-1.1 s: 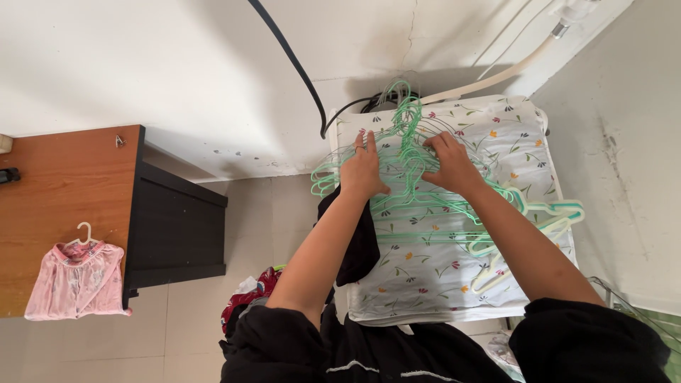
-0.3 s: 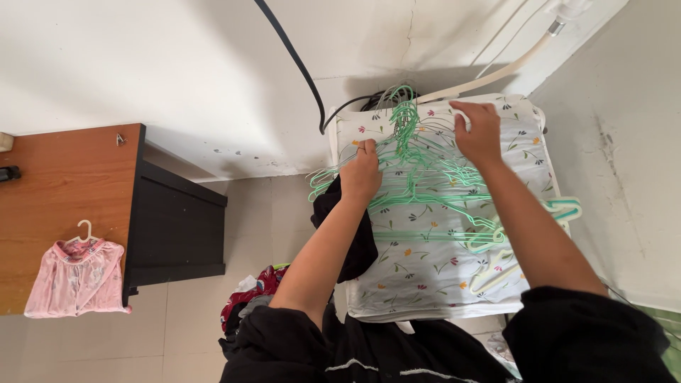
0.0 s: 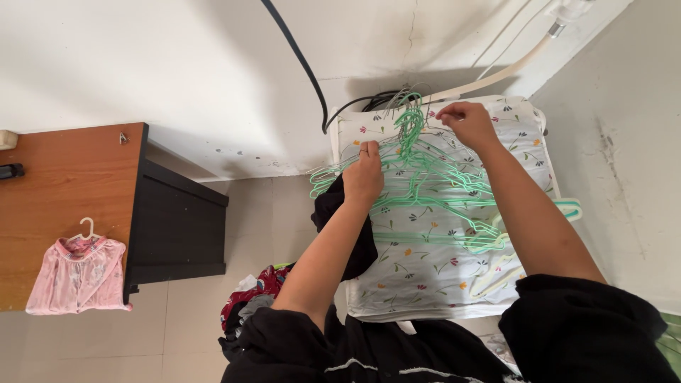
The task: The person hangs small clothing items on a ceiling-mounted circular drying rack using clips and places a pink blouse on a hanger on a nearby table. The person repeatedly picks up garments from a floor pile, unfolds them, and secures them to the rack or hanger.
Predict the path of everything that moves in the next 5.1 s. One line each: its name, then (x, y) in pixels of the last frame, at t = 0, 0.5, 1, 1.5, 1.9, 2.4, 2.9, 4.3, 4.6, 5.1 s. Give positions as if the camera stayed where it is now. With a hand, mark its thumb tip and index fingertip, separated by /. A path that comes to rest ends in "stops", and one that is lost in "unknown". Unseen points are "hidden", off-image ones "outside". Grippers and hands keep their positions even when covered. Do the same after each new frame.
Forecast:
thin grey wire hanger: (431, 136) (437, 130) (447, 114) (436, 139) (440, 139) (440, 129) (460, 114) (557, 108) (562, 115) (549, 135)
bunch of green hangers: (415, 183) (417, 186) (420, 185) (419, 186) (421, 188) (424, 185) (423, 188) (415, 187) (416, 192) (419, 196)
left hand: (373, 168)/(371, 145) (375, 167)/(373, 150) (376, 169)/(376, 141) (383, 173)/(378, 156) (384, 175)/(378, 158) (380, 168)/(380, 153) (377, 166)/(379, 150) (379, 178)/(367, 150) (378, 179)/(363, 151) (386, 193)/(364, 150)
right hand: (441, 120)/(437, 116) (449, 99)/(445, 94) (465, 95)/(462, 87) (458, 127)/(452, 125) (477, 116)/(458, 107) (461, 116)/(442, 109) (472, 96)/(452, 93) (583, 95)/(559, 84) (605, 106)/(575, 90) (499, 133)/(541, 143)

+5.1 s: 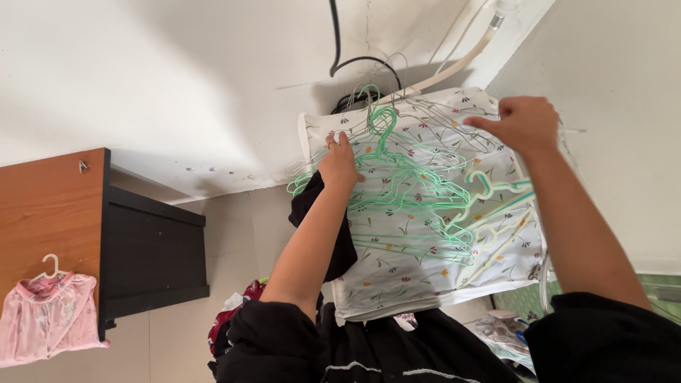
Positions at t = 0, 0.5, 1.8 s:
thin grey wire hanger: (516, 121) (488, 117) (427, 86)
bunch of green hangers: (394, 183) (393, 185) (421, 177)
black garment: (333, 232) (320, 220) (351, 194)
left hand: (361, 181)/(339, 137) (372, 162)/(354, 149) (408, 121)/(417, 118)
right hand: (470, 119)/(508, 129) (464, 110)/(462, 107) (438, 68)/(431, 69)

